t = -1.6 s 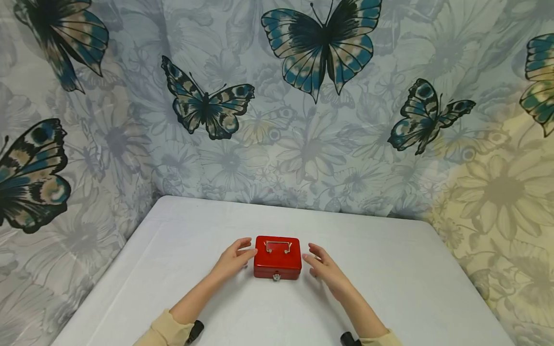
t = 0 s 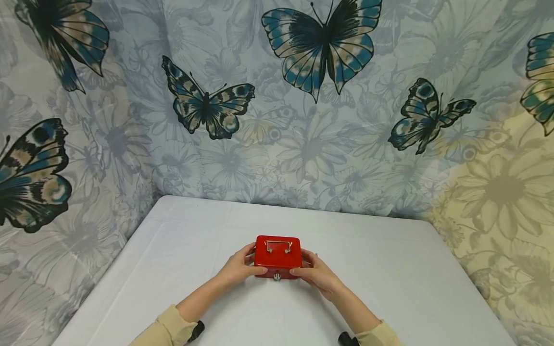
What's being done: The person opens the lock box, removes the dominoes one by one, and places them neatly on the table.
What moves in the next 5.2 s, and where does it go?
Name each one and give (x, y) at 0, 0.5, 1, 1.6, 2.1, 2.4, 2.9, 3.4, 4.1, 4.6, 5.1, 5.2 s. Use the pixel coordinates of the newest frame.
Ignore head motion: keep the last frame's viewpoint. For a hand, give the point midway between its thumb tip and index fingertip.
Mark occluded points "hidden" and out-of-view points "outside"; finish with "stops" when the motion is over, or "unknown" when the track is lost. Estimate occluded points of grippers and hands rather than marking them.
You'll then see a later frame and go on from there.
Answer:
left hand: (269, 257) (267, 257) (265, 256) (264, 249) (264, 246) (264, 245) (263, 243) (263, 241) (262, 234) (265, 239) stops
right hand: (301, 261) (300, 262) (299, 261) (298, 255) (299, 252) (300, 250) (298, 242) (294, 239) stops

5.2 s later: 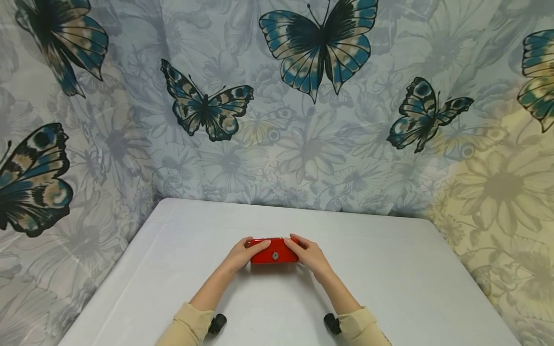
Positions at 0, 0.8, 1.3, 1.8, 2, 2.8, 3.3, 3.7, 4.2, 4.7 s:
right hand: (296, 238) (297, 240) (304, 243) (324, 249) (329, 252) (329, 264) stops

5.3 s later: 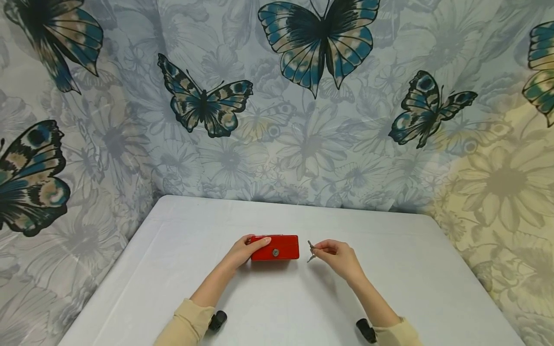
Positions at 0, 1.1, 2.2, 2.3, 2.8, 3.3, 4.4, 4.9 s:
small silver keys on a ring: (312, 252) (292, 259) (281, 259) (280, 259) (277, 259) stops
right hand: (322, 252) (302, 263) (290, 260) (288, 259) (284, 254) stops

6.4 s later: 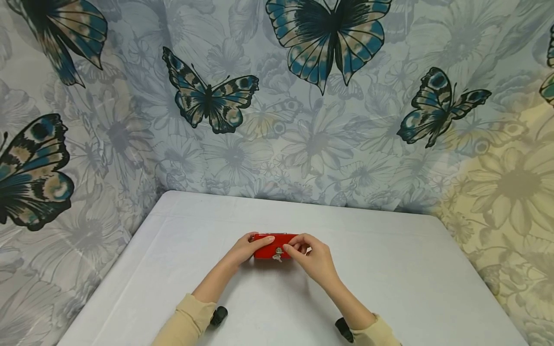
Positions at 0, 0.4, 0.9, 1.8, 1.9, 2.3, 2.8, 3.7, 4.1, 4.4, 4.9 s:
red metal lock box: (278, 247) (278, 247) (278, 250) (278, 258) (278, 259) (278, 262) stops
small silver keys on a ring: (278, 256) (278, 255) (278, 260) (279, 277) (279, 279) (278, 287) (278, 292) stops
left hand: (272, 237) (271, 237) (272, 240) (273, 253) (274, 255) (276, 261) (276, 266) (269, 264) stops
right hand: (295, 248) (306, 238) (306, 243) (306, 257) (306, 259) (306, 265) (304, 270) (299, 264) stops

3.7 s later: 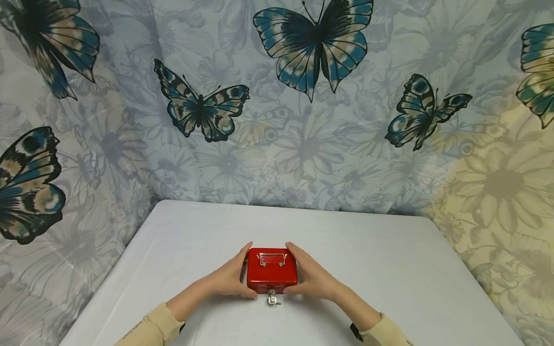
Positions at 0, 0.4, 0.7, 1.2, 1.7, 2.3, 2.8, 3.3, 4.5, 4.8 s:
right hand: (292, 268) (291, 270) (291, 269) (291, 269) (291, 268) (292, 258) (292, 246) (297, 240) (297, 233) (297, 233)

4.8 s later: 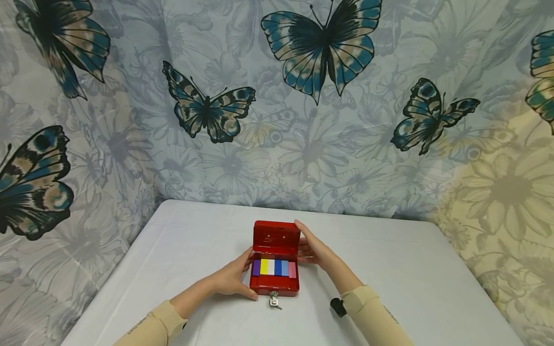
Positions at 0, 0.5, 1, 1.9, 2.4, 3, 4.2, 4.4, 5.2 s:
purple domino: (257, 267) (257, 267) (257, 267) (257, 267) (257, 267) (257, 267) (255, 273) (254, 275) (255, 280)
right hand: (301, 235) (301, 235) (307, 236) (302, 254) (284, 262) (272, 271) (265, 278) stops

